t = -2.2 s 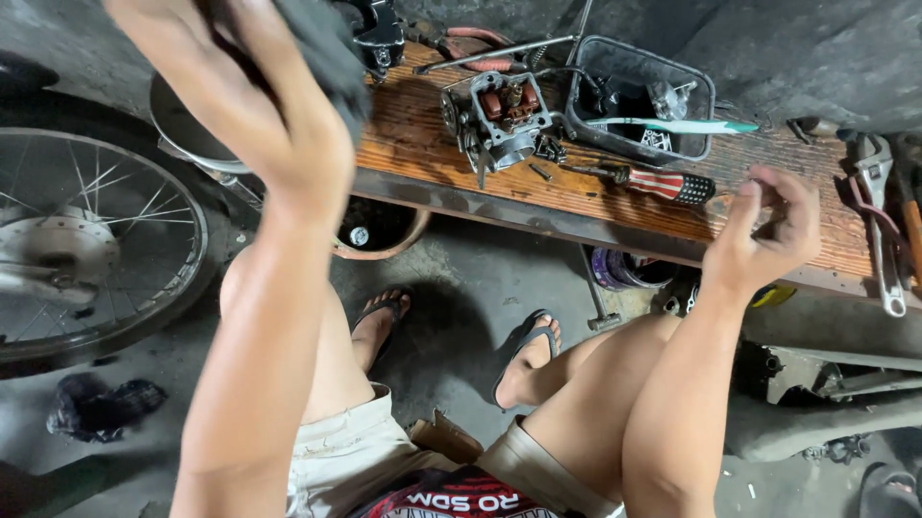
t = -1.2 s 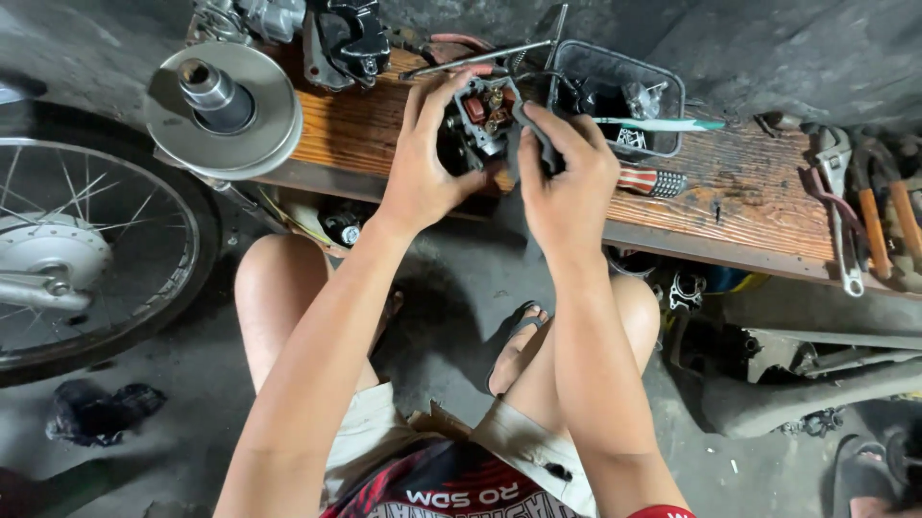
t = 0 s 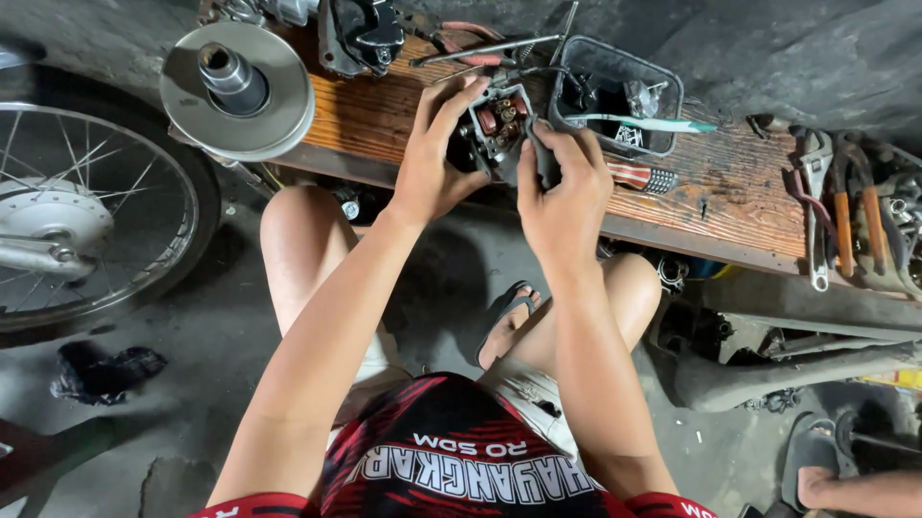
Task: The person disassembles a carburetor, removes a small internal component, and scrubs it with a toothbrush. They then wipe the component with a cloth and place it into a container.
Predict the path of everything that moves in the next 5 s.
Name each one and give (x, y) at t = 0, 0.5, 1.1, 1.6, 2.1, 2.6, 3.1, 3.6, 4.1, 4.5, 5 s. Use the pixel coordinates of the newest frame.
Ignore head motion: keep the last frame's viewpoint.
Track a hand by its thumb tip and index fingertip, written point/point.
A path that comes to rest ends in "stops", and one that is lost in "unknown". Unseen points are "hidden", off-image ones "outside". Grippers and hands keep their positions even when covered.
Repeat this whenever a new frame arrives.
grey cloth rag: (539, 155) (501, 168) (515, 130) (516, 132) (518, 129) (542, 126) (534, 140) (536, 144) (441, 6) (351, 15) (361, 31)
carburetor body with copper floats: (496, 124) (495, 120) (483, 122) (485, 128) (492, 131) (510, 119) (511, 120) (510, 122) (480, 140) (510, 110) (545, 137)
left hand: (485, 178)/(485, 84) (491, 160)/(477, 86) (488, 174)/(472, 88) (485, 177)/(474, 88) (499, 167)/(480, 86) (509, 160)/(482, 84) (508, 154)/(487, 82) (504, 161)/(489, 78) (500, 165)/(475, 99) (489, 172)/(471, 103) (528, 175)/(501, 105)
right hand: (528, 147)/(534, 130) (483, 162)/(484, 140) (506, 133)/(510, 105) (515, 119)/(523, 114) (507, 113)/(520, 112) (545, 94)/(546, 92) (535, 128)/(538, 121) (535, 137)/(535, 137) outside (385, 54)/(376, 19) (683, 134)/(687, 120)

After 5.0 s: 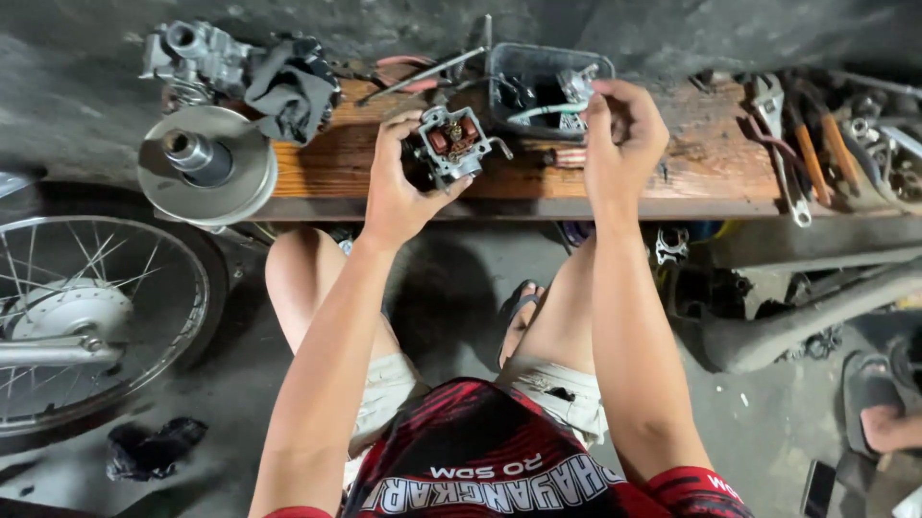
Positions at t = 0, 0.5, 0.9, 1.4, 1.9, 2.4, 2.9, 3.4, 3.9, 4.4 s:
carburetor body with copper floats: (452, 144) (477, 155) (486, 144) (515, 140) (515, 140) (437, 106) (439, 102) (429, 111) stops
green and white toothbrush: (565, 108) (565, 108) (565, 108) (565, 108) (592, 105) (579, 102) (572, 106) (607, 115) (609, 117) (617, 121)
left hand: (464, 180)/(417, 124) (488, 182)/(448, 130) (493, 193)/(448, 104) (468, 145)/(446, 79) (568, 137)/(560, 69) (421, 161)/(425, 100) (430, 142)/(440, 70) (591, 92)/(589, 64) (584, 96)/(561, 91) (582, 83)/(578, 63)
right hand: (594, 105)/(591, 91) (639, 150)/(637, 140) (624, 139)/(627, 132) (648, 124)/(659, 110) (646, 95)/(641, 106) (639, 96)/(631, 108) (637, 93)/(625, 110) (650, 105)/(638, 122) (654, 107)/(637, 113) (652, 114)/(655, 112)

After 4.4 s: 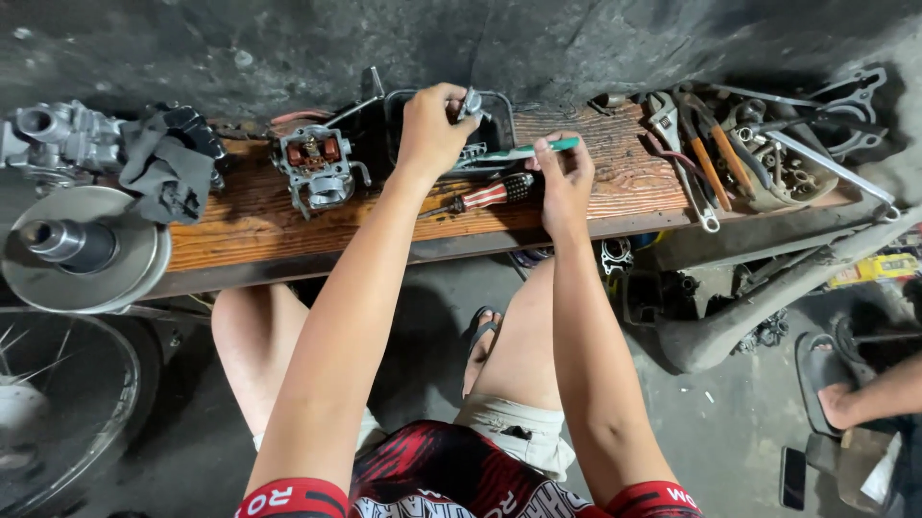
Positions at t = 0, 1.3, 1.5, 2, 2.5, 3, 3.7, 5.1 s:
green and white toothbrush: (516, 152) (520, 137) (522, 131) (509, 133) stops
small silver metal carburetor bowl: (470, 105) (451, 133) (442, 128) (439, 139) (430, 142) stops
left hand: (474, 121)/(467, 102) (448, 153)/(433, 141) (444, 150)/(424, 138) (437, 148)/(427, 129) (436, 149)/(427, 136) (427, 145)/(420, 103) (433, 148)/(430, 131) (437, 153)/(426, 125)
right hand: (542, 144)/(545, 142) (551, 130)/(535, 129) (571, 129)/(555, 129) (557, 136)/(539, 133) (556, 138)/(540, 135) (559, 135)/(548, 133) (540, 132)/(525, 135) (548, 139)/(538, 141)

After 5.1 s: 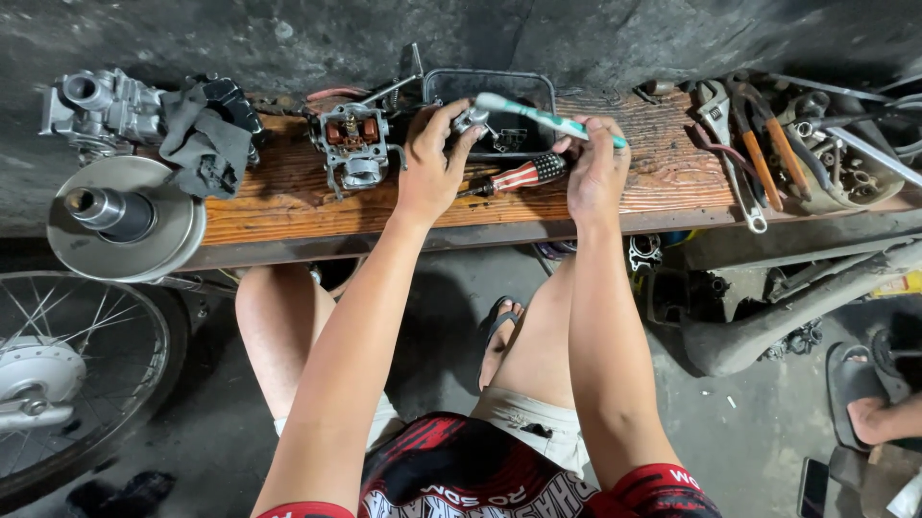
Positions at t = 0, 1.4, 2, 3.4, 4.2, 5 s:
left hand: (478, 133)/(468, 103) (480, 138)/(451, 137) (481, 131)/(460, 125) (477, 139)/(451, 113) (476, 140)/(453, 114) (477, 141)/(453, 98)

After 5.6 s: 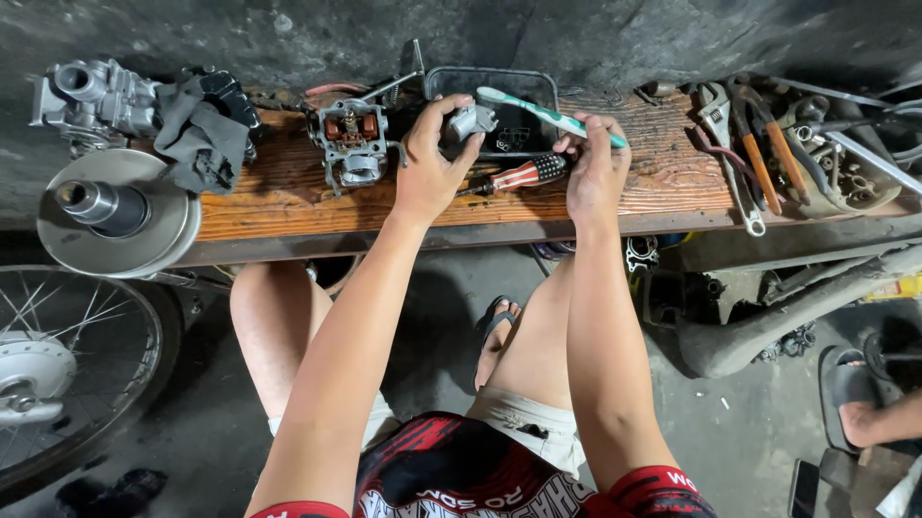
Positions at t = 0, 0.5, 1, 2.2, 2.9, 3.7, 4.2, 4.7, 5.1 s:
green and white toothbrush: (550, 115) (547, 118) (550, 121) (545, 137) (547, 119) (558, 140) (559, 131) (551, 134) (551, 133)
right hand: (594, 121)/(583, 124) (590, 123)/(583, 129) (597, 123)/(587, 127) (592, 133)/(586, 140) (594, 123)/(583, 128) (604, 134)/(601, 140) stops

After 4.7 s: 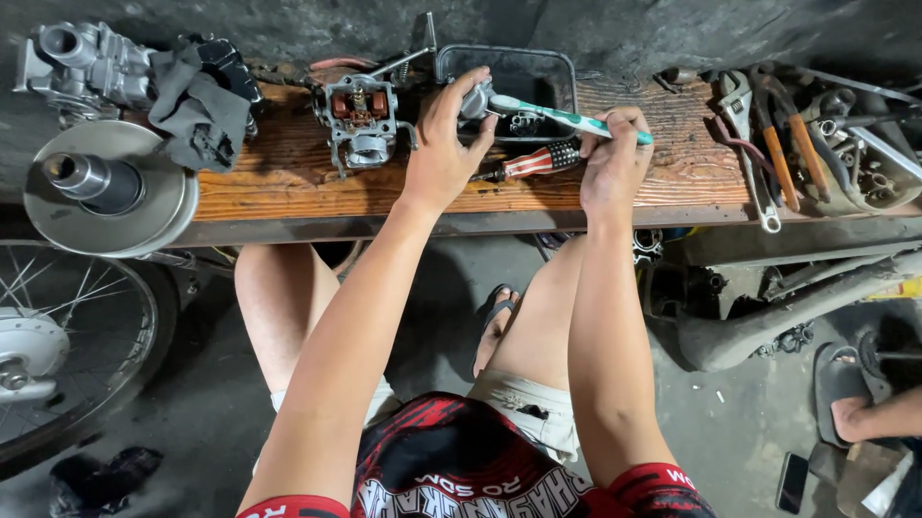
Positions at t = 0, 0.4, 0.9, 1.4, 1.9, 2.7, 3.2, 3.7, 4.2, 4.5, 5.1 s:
green and white toothbrush: (569, 119) (570, 119) (564, 113) (587, 104) (571, 105) (588, 115) (575, 111) (579, 107) (573, 110) (579, 102) (573, 108)
small silver metal carburetor bowl: (475, 99) (476, 101) (484, 103) (490, 105) (491, 111) (488, 111) (486, 109) (490, 103) (492, 94) stops
left hand: (492, 123)/(482, 73) (492, 122)/(486, 76) (493, 123)/(479, 79) (496, 122)/(490, 89) (496, 126)/(485, 95) (494, 125)/(494, 86) (489, 123)/(492, 81) (492, 123)/(490, 88) (487, 121)/(489, 81) (484, 120)/(485, 70) (485, 122)/(483, 66)
right hand: (620, 122)/(612, 126) (621, 122)/(615, 130) (601, 111)/(595, 116) (638, 113)/(627, 115) (621, 112)/(613, 114) (636, 119)/(629, 126) (627, 115)/(619, 120) (628, 114)/(622, 117) (620, 117)/(617, 121) (619, 111)/(611, 116) (628, 110)/(618, 113)

